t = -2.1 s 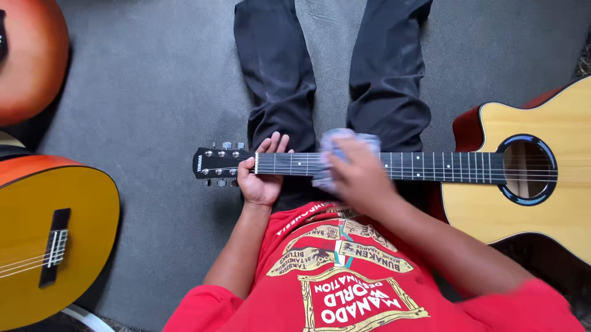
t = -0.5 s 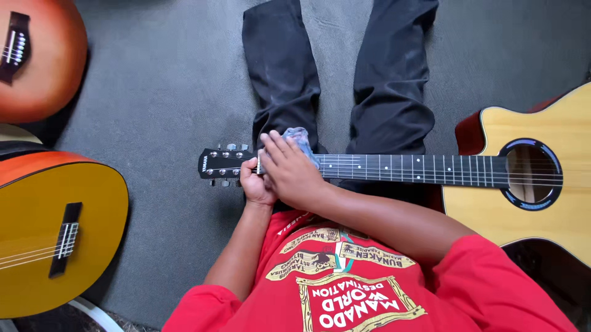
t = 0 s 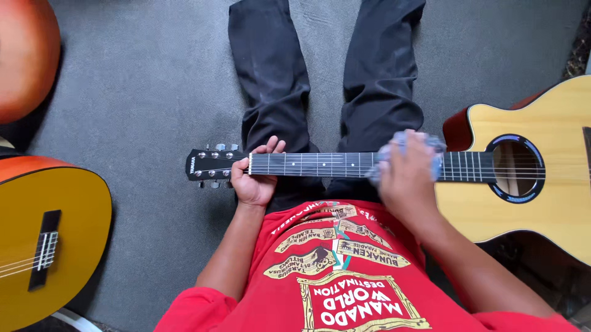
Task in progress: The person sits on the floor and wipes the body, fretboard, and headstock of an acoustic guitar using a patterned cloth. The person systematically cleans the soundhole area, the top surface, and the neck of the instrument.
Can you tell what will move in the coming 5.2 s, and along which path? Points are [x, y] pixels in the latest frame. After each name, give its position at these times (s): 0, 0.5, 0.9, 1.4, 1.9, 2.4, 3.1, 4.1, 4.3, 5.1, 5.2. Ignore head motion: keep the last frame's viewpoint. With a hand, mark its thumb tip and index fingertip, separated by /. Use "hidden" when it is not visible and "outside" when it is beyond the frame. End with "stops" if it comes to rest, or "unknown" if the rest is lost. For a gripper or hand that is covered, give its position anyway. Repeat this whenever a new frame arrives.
patterned cloth: [406, 154] [282, 148] [399, 155] [286, 149] [354, 153] [335, 155] [275, 144] [323, 157] [403, 156] [387, 158] [411, 158]
right hand: [379, 164]/[386, 143] [266, 177]/[261, 159] [373, 169]/[378, 146] [270, 184]/[264, 158] [319, 173]/[324, 147] [322, 176]/[317, 155] [250, 179]/[243, 155] [306, 174]/[303, 152] [389, 165]/[398, 141] [374, 175]/[377, 149] [393, 171]/[403, 144]

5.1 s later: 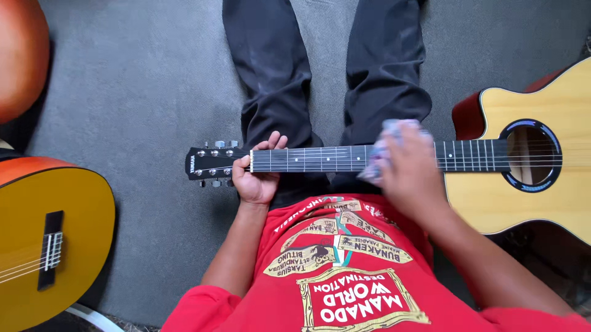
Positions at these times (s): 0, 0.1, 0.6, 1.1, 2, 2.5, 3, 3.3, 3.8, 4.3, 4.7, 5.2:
natural wood cutaway acoustic guitar: [493, 156] [493, 155] [486, 153] [492, 153] [487, 153] [481, 155] [486, 154] stops
patterned cloth: [394, 145] [420, 144] [285, 137] [395, 143] [373, 141] [323, 144] [332, 141] [290, 141] [377, 140] [325, 141] [402, 141] [326, 141]
left hand: [248, 158]/[266, 141] [249, 158]/[267, 141] [241, 157]/[255, 143] [248, 156]/[266, 139] stops
right hand: [381, 163]/[384, 135] [401, 158]/[411, 130] [257, 172]/[253, 143] [366, 159]/[375, 133] [345, 158]/[349, 132] [310, 165]/[311, 141] [312, 161]/[309, 138] [279, 168]/[273, 140] [348, 156]/[352, 132] [311, 163]/[309, 136] [371, 146]/[379, 121] [311, 156]/[310, 130]

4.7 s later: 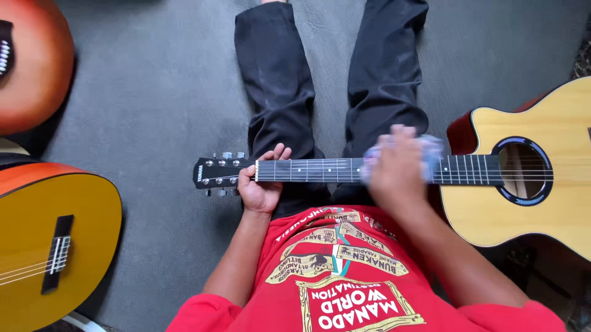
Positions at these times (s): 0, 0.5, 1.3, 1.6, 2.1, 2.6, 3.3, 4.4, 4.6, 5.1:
natural wood cutaway acoustic guitar: [486, 171] [486, 170] [480, 169] [480, 175] [485, 173] [461, 188] [348, 197] [348, 195] [331, 213] [343, 225]
patterned cloth: [403, 157] [329, 156] [344, 169] [347, 175] [349, 178] [328, 187] [379, 199] [216, 194] [237, 161] [197, 196]
left hand: [255, 169]/[272, 152] [252, 168]/[270, 152] [244, 169]/[260, 156] [248, 173]/[265, 161] [245, 178]/[264, 166] [200, 183]/[226, 167] [279, 190]/[291, 165] [307, 201]/[295, 172] [303, 212]/[305, 191] [312, 217]/[310, 200]
right hand: [373, 161]/[380, 138] [314, 170]/[314, 145] [345, 190]/[342, 151] [354, 191]/[344, 158] [359, 198]/[344, 162] [334, 209]/[325, 166] [374, 219]/[372, 178] [218, 194]/[198, 183] [235, 157]/[217, 140] [213, 196]/[179, 173]

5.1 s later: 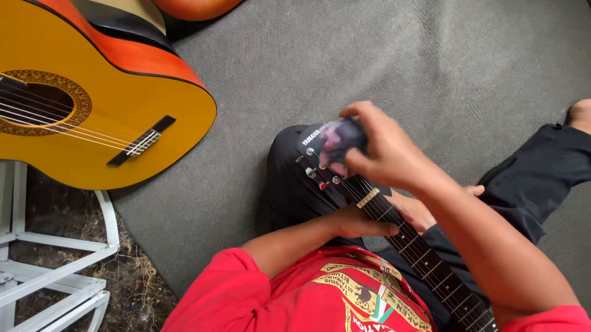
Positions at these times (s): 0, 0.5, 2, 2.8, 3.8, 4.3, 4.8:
natural wood cutaway acoustic guitar: [425, 259] [415, 268] [411, 272] [415, 268] [411, 264] [415, 265] [418, 266]
patterned cloth: [340, 144] [297, 143] [297, 116] [341, 143] [338, 112] [357, 140] [363, 165]
left hand: [400, 232]/[409, 218] [397, 239]/[403, 230] [392, 240]/[402, 230] [397, 241]/[410, 228] [394, 238]/[404, 225] [395, 239]/[407, 225] [392, 234]/[402, 221]
right hand: [351, 154]/[343, 117] [302, 141]/[301, 120] [303, 126]/[292, 107] [345, 149]/[347, 123] [341, 114]/[344, 88] [357, 153]/[350, 127] [369, 178]/[357, 154]

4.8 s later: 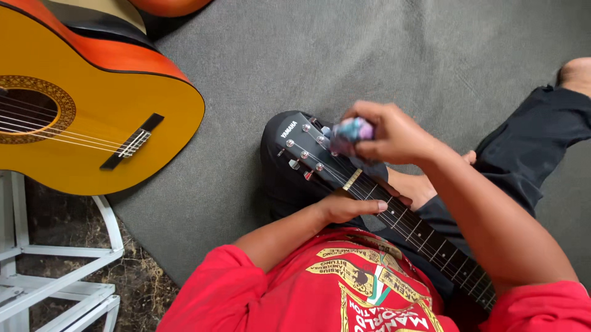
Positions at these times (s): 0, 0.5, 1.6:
natural wood cutaway acoustic guitar: [414, 231] [413, 230] [401, 232]
patterned cloth: [349, 136] [366, 159] [269, 128]
left hand: [385, 203]/[394, 189] [392, 206]/[399, 190] [379, 210]/[383, 201]
right hand: [356, 148]/[342, 125] [372, 171]/[354, 152] [278, 136]/[266, 122]

